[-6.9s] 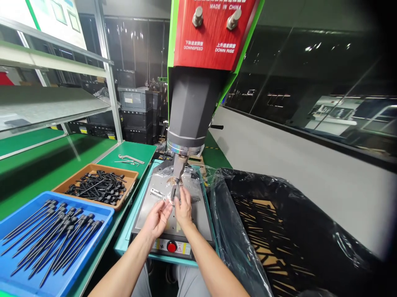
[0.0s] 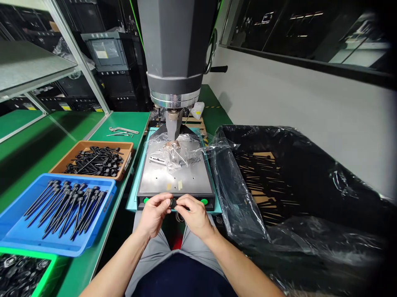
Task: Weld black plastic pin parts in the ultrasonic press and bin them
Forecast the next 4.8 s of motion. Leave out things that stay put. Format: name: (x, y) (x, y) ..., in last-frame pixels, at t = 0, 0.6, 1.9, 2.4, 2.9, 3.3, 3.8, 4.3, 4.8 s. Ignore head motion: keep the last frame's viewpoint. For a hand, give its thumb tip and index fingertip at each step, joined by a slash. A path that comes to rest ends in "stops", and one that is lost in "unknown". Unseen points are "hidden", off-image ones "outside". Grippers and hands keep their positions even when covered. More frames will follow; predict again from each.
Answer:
black plastic pin: (175, 204) (175, 204) (172, 177) (170, 155) stops
clear plastic film strip: (180, 153) (180, 153) (179, 153) (177, 144) (175, 141) (173, 142) (178, 137) stops
left hand: (171, 201)/(171, 197) (172, 206)/(173, 200) (159, 165)/(162, 164) (159, 148)/(158, 148) (159, 147)/(159, 148) (161, 149)/(162, 150) (165, 146)/(164, 149) unknown
right hand: (176, 205)/(176, 207) (176, 206)/(175, 209) (169, 173)/(166, 168) (173, 149)/(173, 144) (170, 144)/(171, 141) (172, 144)/(173, 145) (181, 139)/(179, 140) (181, 155)/(178, 156) (196, 181)/(194, 176)

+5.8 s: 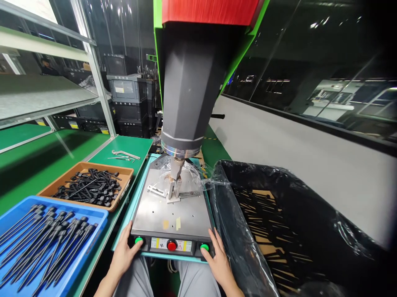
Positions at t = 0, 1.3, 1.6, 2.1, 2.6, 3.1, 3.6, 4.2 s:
black plastic pin: (172, 188) (172, 188) (173, 189) (173, 186) (175, 219) (156, 229) (145, 233) (142, 228)
round black plastic cap: hidden hidden hidden hidden (176, 215) (158, 223) (146, 212) (142, 205)
left hand: (139, 238)/(131, 221) (167, 191)/(164, 188) (165, 182)/(165, 180) (164, 177)/(162, 174) (160, 197)/(158, 200) (158, 228)/(163, 220) (150, 240)/(154, 245) (147, 238)/(146, 239)
right hand: (206, 246)/(209, 230) (189, 223)/(185, 217) (176, 197)/(178, 184) (174, 178)/(173, 174) (172, 222)/(173, 211) (152, 231)/(154, 218) (142, 226)/(145, 209) (145, 222)/(151, 204)

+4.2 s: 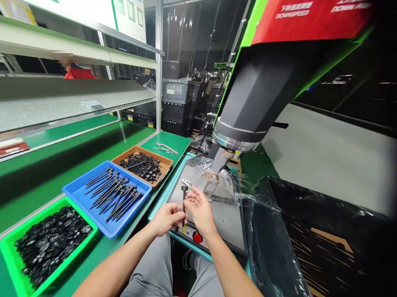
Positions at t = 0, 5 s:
left hand: (186, 213)/(183, 214) (165, 258)/(170, 239)

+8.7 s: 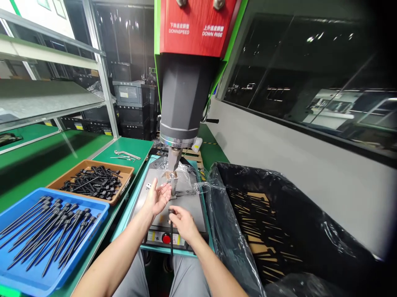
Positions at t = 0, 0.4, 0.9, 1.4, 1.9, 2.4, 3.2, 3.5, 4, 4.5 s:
black plastic pin: (171, 231) (169, 194) (170, 185) stops
left hand: (159, 179)/(165, 183) (164, 178)/(166, 176) (163, 174)/(165, 172) (161, 174)/(163, 172) (162, 176)/(163, 173) (161, 179)/(163, 177) (161, 186)/(162, 184) (164, 192)/(164, 191) (138, 225)/(132, 213) (136, 230)/(133, 215)
right hand: (171, 214)/(169, 208) (170, 187)/(168, 183) (170, 175)/(171, 172) (172, 172)/(171, 170) (171, 172)/(171, 172) (178, 176)/(180, 173) (184, 183)/(185, 185) (186, 187)/(186, 190) (199, 233)/(207, 223) (201, 241)/(207, 228)

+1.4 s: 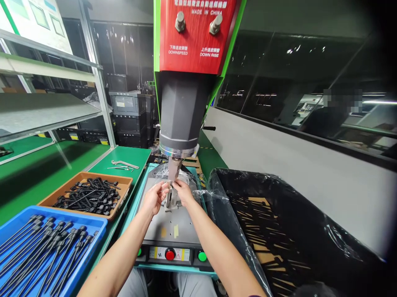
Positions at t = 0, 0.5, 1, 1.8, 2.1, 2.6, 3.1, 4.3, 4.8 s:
clear plastic film strip: (179, 181) (180, 181) (180, 183) (181, 185) (181, 185) (181, 185) (181, 185) (181, 185) (188, 184)
left hand: (161, 184)/(163, 182) (162, 186)/(163, 184) (162, 190)/(163, 188) (162, 197)/(163, 195) (165, 204)/(165, 203) (138, 242)/(131, 228) (136, 247)/(132, 230) (161, 229)/(159, 220) (157, 190)/(161, 189)
right hand: (172, 182)/(171, 180) (172, 182)/(171, 182) (179, 186)/(180, 182) (184, 192)/(186, 195) (187, 197)/(188, 200) (204, 246)/(210, 234) (206, 256)/(212, 240) (212, 210)/(212, 210) (217, 177)/(217, 180)

